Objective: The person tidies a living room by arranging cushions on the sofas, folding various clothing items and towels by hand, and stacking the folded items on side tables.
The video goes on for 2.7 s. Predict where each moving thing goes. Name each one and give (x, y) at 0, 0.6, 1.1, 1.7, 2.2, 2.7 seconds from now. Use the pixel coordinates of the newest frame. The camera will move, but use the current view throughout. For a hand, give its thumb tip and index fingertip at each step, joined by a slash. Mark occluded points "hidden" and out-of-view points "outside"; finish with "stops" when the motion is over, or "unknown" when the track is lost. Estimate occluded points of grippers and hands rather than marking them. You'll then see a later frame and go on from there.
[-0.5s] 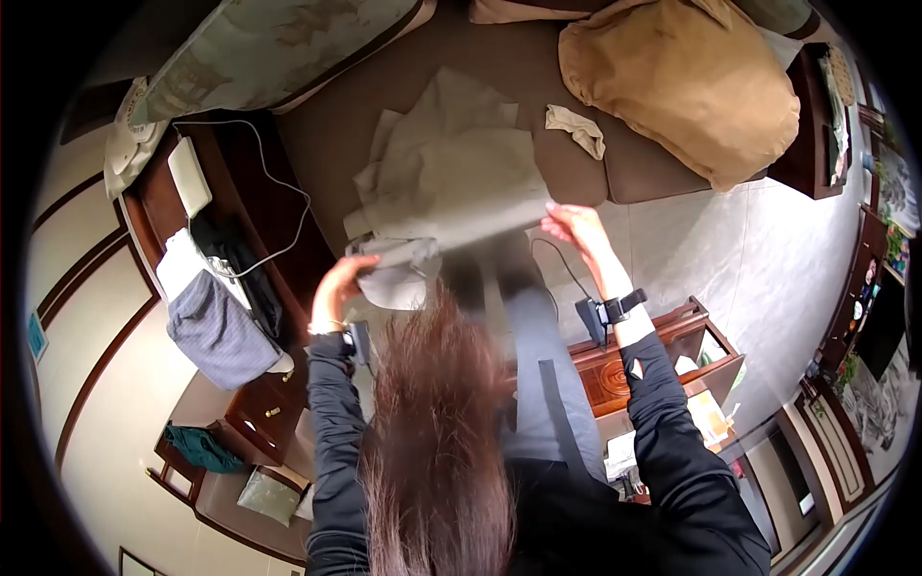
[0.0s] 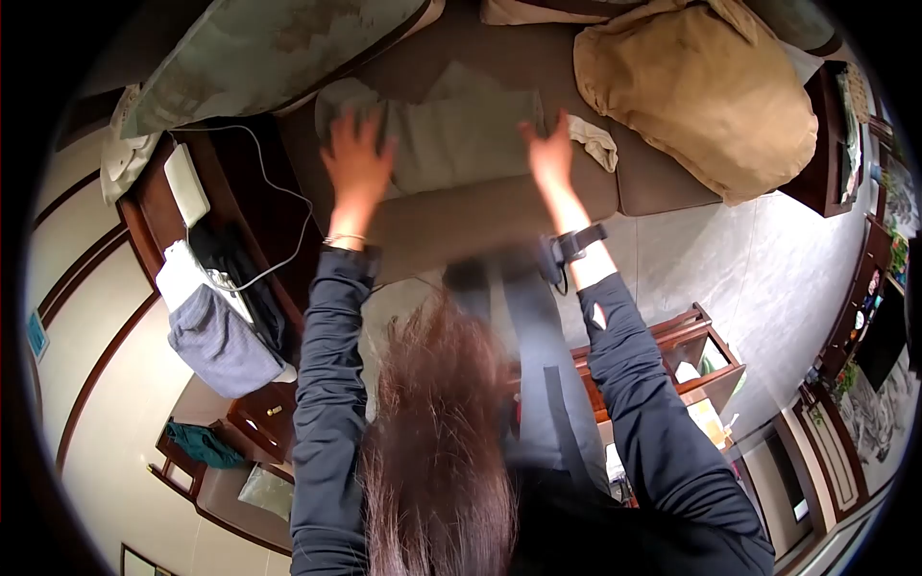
light grey-green garment: (444, 137) (447, 149) (474, 176) (494, 190) (414, 271) (194, 374)
left hand: (382, 138)/(360, 116) (362, 150)/(348, 162) (373, 216)/(357, 204) (420, 210)/(422, 189) (345, 358)/(344, 335) (239, 427)/(244, 417)
right hand: (523, 124)/(566, 111) (530, 168)/(527, 157) (565, 181)/(567, 173) (567, 186)/(565, 179) (507, 235)/(478, 192) (152, 332)/(144, 319)

